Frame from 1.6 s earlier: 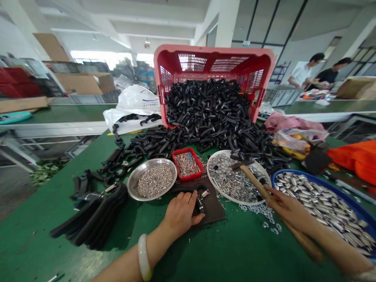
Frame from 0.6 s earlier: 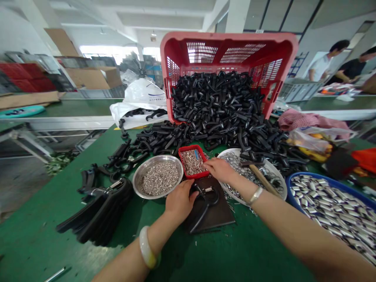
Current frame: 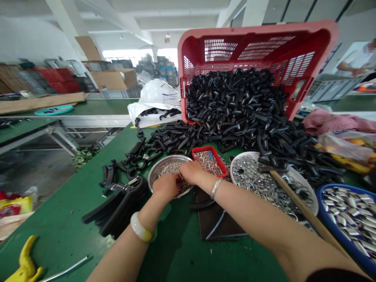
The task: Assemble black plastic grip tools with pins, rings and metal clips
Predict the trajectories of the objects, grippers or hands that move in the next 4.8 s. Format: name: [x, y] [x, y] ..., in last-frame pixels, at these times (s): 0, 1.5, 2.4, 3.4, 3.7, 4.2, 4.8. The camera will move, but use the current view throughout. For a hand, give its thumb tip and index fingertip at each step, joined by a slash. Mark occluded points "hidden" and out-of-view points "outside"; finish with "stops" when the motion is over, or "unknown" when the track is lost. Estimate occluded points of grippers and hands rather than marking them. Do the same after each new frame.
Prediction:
black plastic grip tool: [210, 208] [210, 208] [210, 208] [217, 210] stops
left hand: [180, 182]/[180, 182] [180, 176]/[179, 177] [182, 180]/[183, 181] [213, 192]/[215, 193] stops
right hand: [181, 174]/[182, 175] [232, 192]/[226, 189] [236, 191]/[237, 193] [234, 188]/[232, 185] [232, 190]/[230, 188] [233, 192]/[231, 191] [231, 195]/[229, 201]

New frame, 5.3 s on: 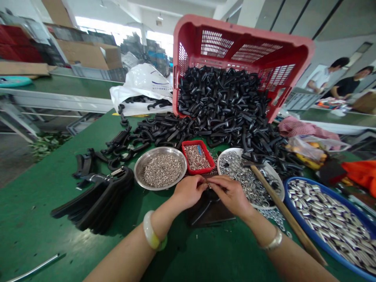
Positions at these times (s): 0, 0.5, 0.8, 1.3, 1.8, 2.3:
black plastic grip tool: [206, 201] [203, 198] [200, 197] [200, 195] [205, 201] [206, 202]
small metal pin: hidden hidden [179, 168] [194, 180] [210, 188] [210, 188]
left hand: [207, 186]/[206, 187] [197, 178]/[197, 181] [177, 170]/[178, 169] [190, 182]/[193, 180] [208, 188]/[209, 188] [206, 188]/[207, 188]
right hand: [214, 185]/[208, 180] [209, 181]/[206, 184] [212, 191]/[208, 193] [213, 193]/[206, 193] [219, 206]/[211, 196] [221, 209]/[214, 197]

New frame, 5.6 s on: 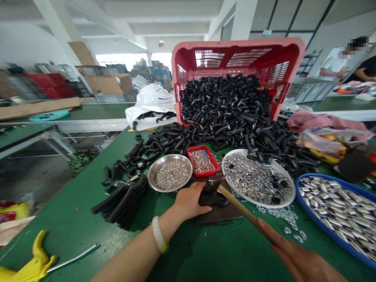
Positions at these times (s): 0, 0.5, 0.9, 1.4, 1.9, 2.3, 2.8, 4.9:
wooden-handled hammer: [247, 214] [269, 201] [288, 191] stops
black plastic grip tool: [209, 196] [126, 175] [119, 183] [110, 191] [106, 217] [116, 244] outside hidden
stack of black grip tools: [123, 201] [123, 201] [123, 201] [120, 196] [112, 204] [118, 226] outside hidden
left hand: [212, 208]/[207, 184] [132, 186]/[116, 176] unknown

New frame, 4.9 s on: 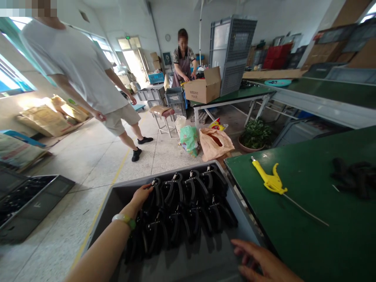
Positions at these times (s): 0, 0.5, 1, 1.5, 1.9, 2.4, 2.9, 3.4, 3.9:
right hand: [244, 269]/[231, 244] outside/[294, 253] unknown

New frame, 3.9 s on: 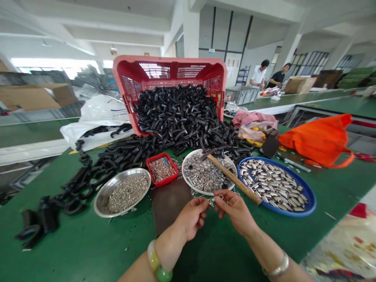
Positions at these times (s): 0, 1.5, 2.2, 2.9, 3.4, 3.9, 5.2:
silver metal clip: [220, 197] [194, 185] [188, 188] [196, 185] [196, 186] [195, 188] [184, 190]
small metal ring: [210, 203] [189, 191] hidden hidden hidden hidden hidden
left hand: [211, 200]/[205, 204] [191, 191]/[189, 198] [182, 196]/[182, 195] [172, 148]/[170, 141] [158, 147]/[154, 151] [166, 142]/[163, 142] unknown
right hand: [216, 199]/[215, 195] [194, 186]/[196, 174] [184, 191]/[185, 183] [193, 188]/[193, 184] [192, 189]/[192, 185] [192, 191]/[191, 186] [181, 194]/[181, 191]

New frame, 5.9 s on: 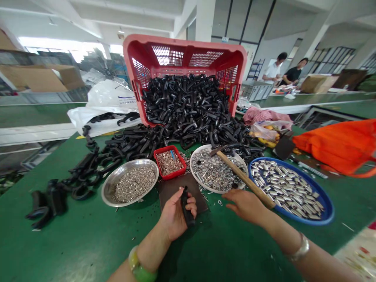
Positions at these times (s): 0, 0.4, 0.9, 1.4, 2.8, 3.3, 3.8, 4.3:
silver metal clip: [182, 189] [186, 188] [189, 188] [187, 188] [184, 185] stops
black plastic handle with socket: [187, 208] [191, 207] [193, 210] [190, 211] [183, 208] [183, 208] [184, 203] [185, 197]
black plastic handle piece: hidden hidden hidden hidden [228, 151] [219, 158] [230, 159] [230, 159]
left hand: [182, 188]/[189, 195] [187, 188]/[195, 197] [189, 189]/[198, 200] [188, 190]/[194, 200] [186, 189]/[189, 191] [187, 190]/[189, 194] unknown
right hand: [228, 201]/[222, 197] [218, 186]/[215, 186] [204, 187]/[200, 188] [197, 195]/[191, 193] [232, 153]/[231, 146] [228, 158]/[225, 157] [246, 159]/[231, 149] [245, 159]/[238, 154]

